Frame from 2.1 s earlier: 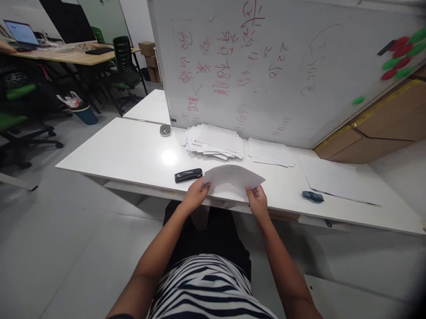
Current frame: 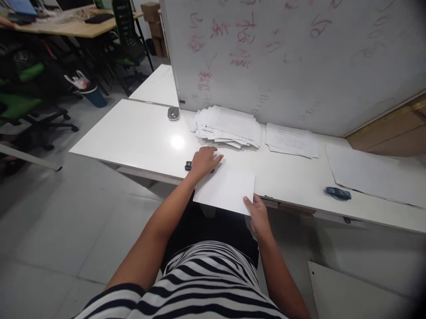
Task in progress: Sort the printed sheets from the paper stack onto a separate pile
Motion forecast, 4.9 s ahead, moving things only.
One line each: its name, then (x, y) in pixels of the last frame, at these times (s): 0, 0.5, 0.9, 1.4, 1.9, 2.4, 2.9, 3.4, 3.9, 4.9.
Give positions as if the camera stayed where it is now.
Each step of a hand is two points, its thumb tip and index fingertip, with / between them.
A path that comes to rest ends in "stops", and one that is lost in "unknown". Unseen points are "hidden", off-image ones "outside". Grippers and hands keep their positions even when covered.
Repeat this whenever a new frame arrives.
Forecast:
blank-faced white sheets: (227, 189) (235, 183) (274, 184) (259, 187) (278, 160) (293, 138) (295, 141) stops
left hand: (221, 155)/(218, 152) (211, 165)/(209, 165) (211, 164)/(208, 165) stops
right hand: (246, 197)/(245, 192) (255, 186)/(254, 185) (289, 197)/(288, 196) (281, 200)/(279, 197) unknown

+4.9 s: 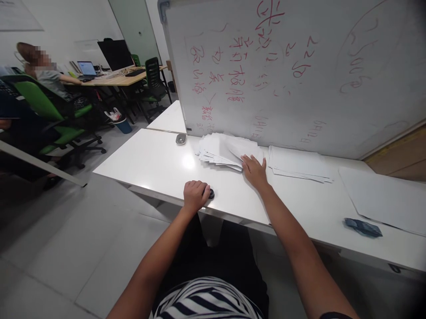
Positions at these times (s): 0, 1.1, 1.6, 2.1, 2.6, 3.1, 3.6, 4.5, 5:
white sheets with scribbles: (236, 150) (236, 157) (242, 188) (261, 195) (254, 189) (253, 203) (248, 216) (225, 206) (227, 203)
left hand: (207, 187)/(207, 189) (207, 186)/(206, 188) (216, 191)/(209, 174) (235, 196)/(232, 180) (243, 192)/(239, 185) (236, 197)/(236, 194) (204, 193)/(202, 184) (209, 172)/(206, 177) (211, 178)/(208, 184)
right hand: (244, 164)/(241, 157) (256, 163)/(253, 159) (275, 193)/(270, 191) (299, 199)/(311, 189) (281, 197)/(278, 188) (273, 210)/(271, 208) (272, 228)/(270, 222) (247, 214)/(251, 206) (248, 208)/(250, 204)

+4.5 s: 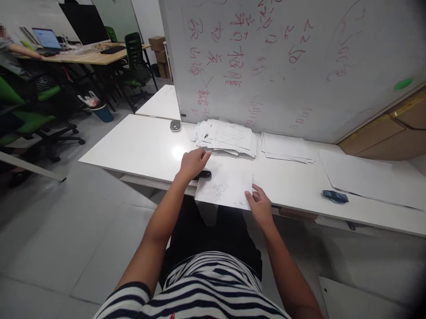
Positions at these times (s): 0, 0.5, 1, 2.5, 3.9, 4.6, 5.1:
black stapler: (199, 175) (198, 174) (199, 173) (203, 169) (203, 170) (203, 169) (189, 163)
white sheets with scribbles: (225, 187) (227, 187) (226, 190) (287, 148) stops
sheets with printed forms: (230, 137) (230, 137) (230, 137) (230, 137) (228, 133) (230, 135) (224, 150)
left hand: (210, 155)/(207, 160) (210, 162)/(207, 168) (212, 162)/(207, 168) (204, 168)/(198, 168) (204, 167)/(198, 167) (205, 167)/(198, 168) (192, 161)/(188, 160)
right hand: (246, 191)/(248, 185) (246, 186)/(247, 183) (246, 184)/(248, 183) (235, 145)/(235, 140) (235, 146)/(238, 137) (240, 145)/(237, 143) (237, 167)/(232, 163)

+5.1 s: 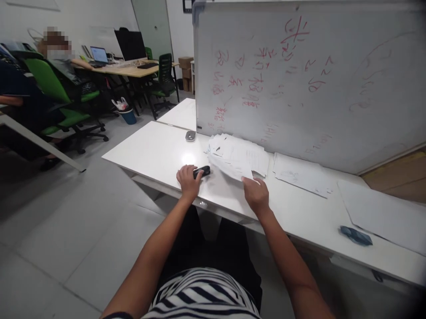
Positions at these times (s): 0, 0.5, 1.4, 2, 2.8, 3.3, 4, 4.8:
black stapler: (199, 173) (198, 172) (198, 172) (198, 172) (198, 172) (198, 172) (200, 171) (214, 192)
sheets with printed forms: (234, 166) (233, 213) (243, 231) (252, 235) (276, 246) (247, 183) (253, 224) (235, 216)
sheets with bold title and text: hidden hidden hidden (226, 200) (243, 151) stops
left hand: (202, 172)/(198, 170) (213, 216)/(218, 219) (218, 217)/(217, 216) (212, 206)/(211, 209) (249, 165)/(244, 158) (226, 184)/(227, 180) (206, 173)/(200, 170) (220, 191)/(220, 186)
right hand: (246, 184)/(241, 180) (254, 240)/(253, 232) (267, 237)/(265, 236) (274, 240)/(275, 238) (309, 263)/(305, 256) (262, 194)/(267, 188) (267, 237)/(268, 233) (250, 227)/(248, 222)

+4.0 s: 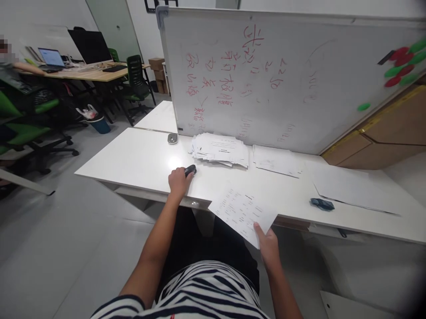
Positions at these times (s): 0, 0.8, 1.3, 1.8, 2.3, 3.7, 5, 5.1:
black stapler: (187, 173) (203, 190) (202, 190) (202, 190) (204, 189) (203, 182) stops
sheets with printed forms: (242, 213) (225, 209) (227, 211) (226, 211) (233, 205) (276, 160) stops
left hand: (193, 174)/(187, 171) (208, 188)/(208, 184) (217, 176)/(213, 182) (215, 180)/(213, 185) (205, 189)/(202, 183) (203, 185)/(197, 181) stops
right hand: (255, 222)/(256, 219) (240, 216)/(238, 212) (242, 215)/(239, 211) (239, 219)/(235, 219) (251, 213)/(250, 211) (229, 159)/(230, 153) (229, 152)/(230, 149) (232, 152)/(230, 150)

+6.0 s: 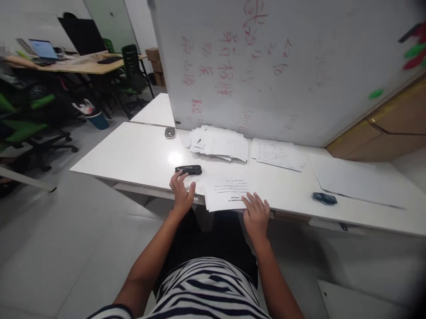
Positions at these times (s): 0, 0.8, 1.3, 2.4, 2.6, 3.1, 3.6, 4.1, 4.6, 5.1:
black stapler: (188, 170) (188, 170) (188, 170) (196, 177) (199, 180) (195, 182) (200, 179) (196, 175) stops
sheets with bold title and text: (230, 191) (234, 198) (231, 182) (232, 201) (224, 200) (221, 196) (218, 194) (248, 183) (253, 183) (269, 154)
left hand: (193, 186)/(188, 178) (220, 206)/(227, 205) (213, 184)/(214, 178) (198, 179)/(196, 174) (201, 184)/(199, 177) (216, 164)/(209, 155) (198, 154)/(200, 152) (197, 177)/(194, 172) stops
right hand: (249, 209)/(239, 198) (266, 214)/(289, 197) (247, 196)/(246, 190) (243, 209)/(244, 205) (236, 204)/(237, 201) (234, 200)/(234, 196) (231, 202)/(233, 194) (257, 192)/(258, 188) (264, 191)/(266, 187) (265, 146)/(280, 135)

